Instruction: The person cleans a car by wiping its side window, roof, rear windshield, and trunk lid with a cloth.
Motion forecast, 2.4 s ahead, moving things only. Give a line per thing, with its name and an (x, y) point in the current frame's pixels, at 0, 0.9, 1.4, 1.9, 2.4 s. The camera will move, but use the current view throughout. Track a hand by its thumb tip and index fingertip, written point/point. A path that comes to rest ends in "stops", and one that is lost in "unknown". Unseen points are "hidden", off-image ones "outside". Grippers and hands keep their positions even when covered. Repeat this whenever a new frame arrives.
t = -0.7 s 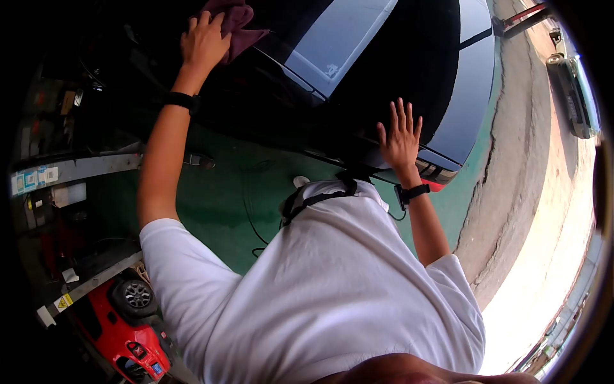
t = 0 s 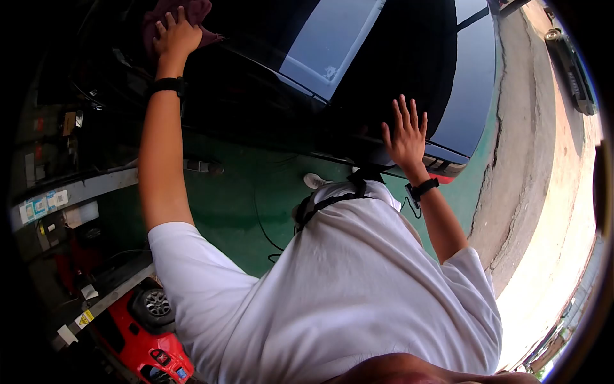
maroon cleaning cloth: (182, 19) (232, 33) (332, 94) (426, 123) (458, 148)
left hand: (194, 23)/(182, 5) (243, 52)/(233, 26) (347, 109)/(334, 98) (427, 162)/(432, 141) (430, 178)/(436, 168)

